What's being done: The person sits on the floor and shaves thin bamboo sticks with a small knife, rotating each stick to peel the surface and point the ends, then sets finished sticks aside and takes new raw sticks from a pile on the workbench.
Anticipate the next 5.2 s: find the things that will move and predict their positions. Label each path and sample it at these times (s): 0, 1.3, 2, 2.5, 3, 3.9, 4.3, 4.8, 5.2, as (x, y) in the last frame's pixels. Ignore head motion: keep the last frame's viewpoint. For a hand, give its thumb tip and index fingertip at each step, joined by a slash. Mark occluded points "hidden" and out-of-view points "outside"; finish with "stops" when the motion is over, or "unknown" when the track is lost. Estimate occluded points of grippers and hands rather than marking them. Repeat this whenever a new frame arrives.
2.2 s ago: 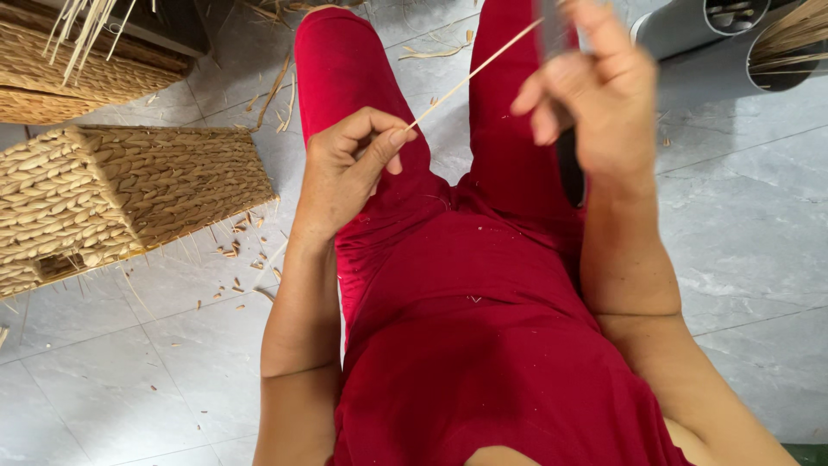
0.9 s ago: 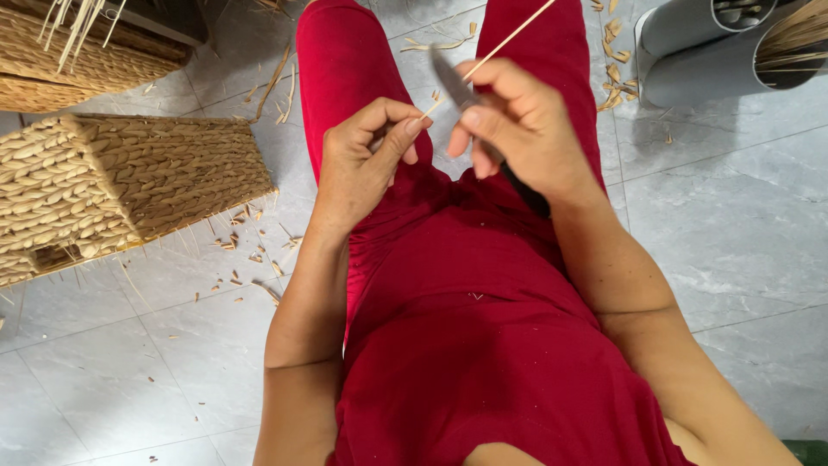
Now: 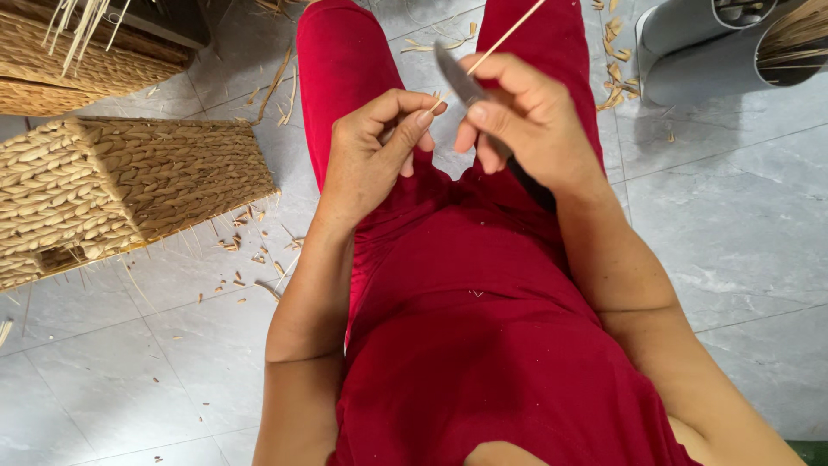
thin bamboo stick: (437, 104) (436, 108) (431, 113) (434, 113) (428, 112) (433, 106) (434, 104) (441, 92) (413, 111)
small knife with black handle: (492, 127) (527, 108) (582, 90) (497, 128) (570, 94) (499, 124) (531, 107) (463, 142) (567, 92)
left hand: (424, 117)/(434, 113) (418, 122)/(430, 119) (412, 128)/(421, 129) (419, 123)/(426, 124) (406, 129)/(411, 131) (415, 121)/(420, 124) (416, 120)/(423, 121) (412, 123)/(415, 125) (371, 146)/(376, 146)
right hand: (482, 98)/(466, 56) (500, 84)/(486, 41) (565, 39)/(549, 7) (478, 103)/(461, 72) (559, 38)/(543, 22) (486, 96)/(468, 75) (520, 77)/(507, 30) (456, 120)/(438, 91) (556, 34)/(541, 7)

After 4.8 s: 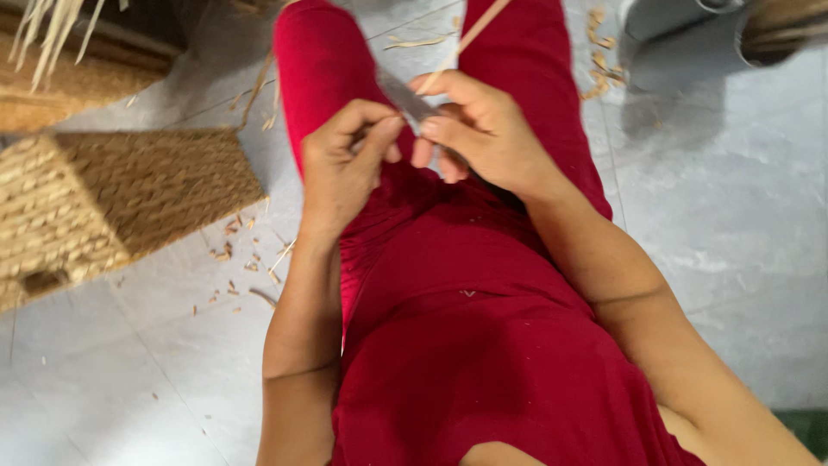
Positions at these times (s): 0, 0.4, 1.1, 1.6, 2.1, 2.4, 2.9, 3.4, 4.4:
thin bamboo stick: (422, 91) (395, 111) (404, 110) (406, 112) (411, 106) (410, 109) (413, 109) (414, 107) (408, 111)
small knife with black handle: (446, 140) (548, 85) (456, 132) (572, 70) (484, 119) (502, 106) (499, 106) (476, 127) (461, 137)
left hand: (394, 123)/(398, 125) (354, 148)/(360, 148) (391, 125)/(397, 125) (379, 137)/(384, 137) (396, 120)/(401, 122) (395, 122)/(396, 125) (402, 120)/(408, 112) stops
right hand: (438, 118)/(418, 90) (533, 27)/outside (440, 105)/(424, 78) (551, 13)/outside (464, 91)/(449, 54) (487, 74)/(473, 48) (473, 78)/(457, 44) (459, 99)/(441, 74) (445, 114)/(428, 90)

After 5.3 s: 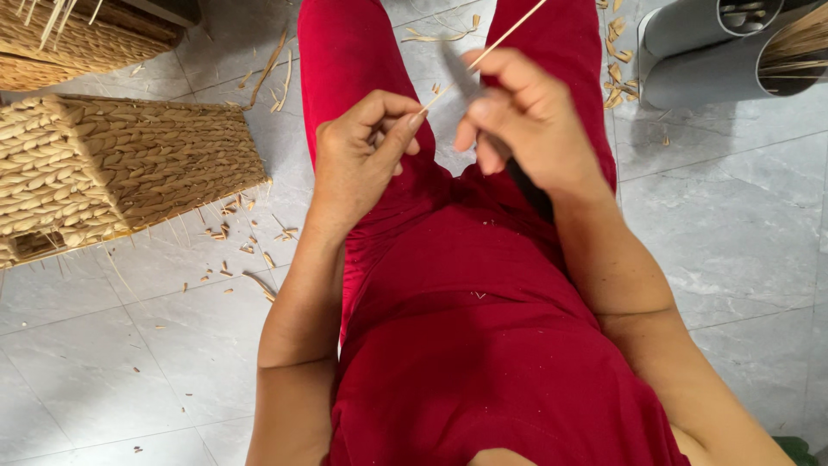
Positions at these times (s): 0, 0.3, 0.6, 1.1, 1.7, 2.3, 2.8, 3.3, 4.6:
thin bamboo stick: (431, 102) (432, 100) (430, 101) (428, 107) (424, 105) (429, 102) (422, 107) (427, 106) (403, 104)
small knife with black handle: (493, 132) (497, 126) (563, 94) (475, 145) (498, 124) (476, 134) (519, 110) (513, 116) (459, 131)
left hand: (414, 115)/(417, 111) (418, 113)/(420, 111) (409, 116)/(411, 116) (421, 111)/(418, 112) (400, 125)/(397, 123) (422, 116)/(427, 101) (404, 126)/(411, 115) (399, 127)/(407, 119) (389, 129)/(400, 126)
right hand: (481, 98)/(466, 61) (484, 93)/(466, 69) (541, 42)/(527, 14) (461, 116)/(444, 84) (495, 82)/(481, 50) (461, 102)/(443, 75) (500, 73)/(485, 43) (502, 73)/(485, 48) (451, 103)/(435, 66)

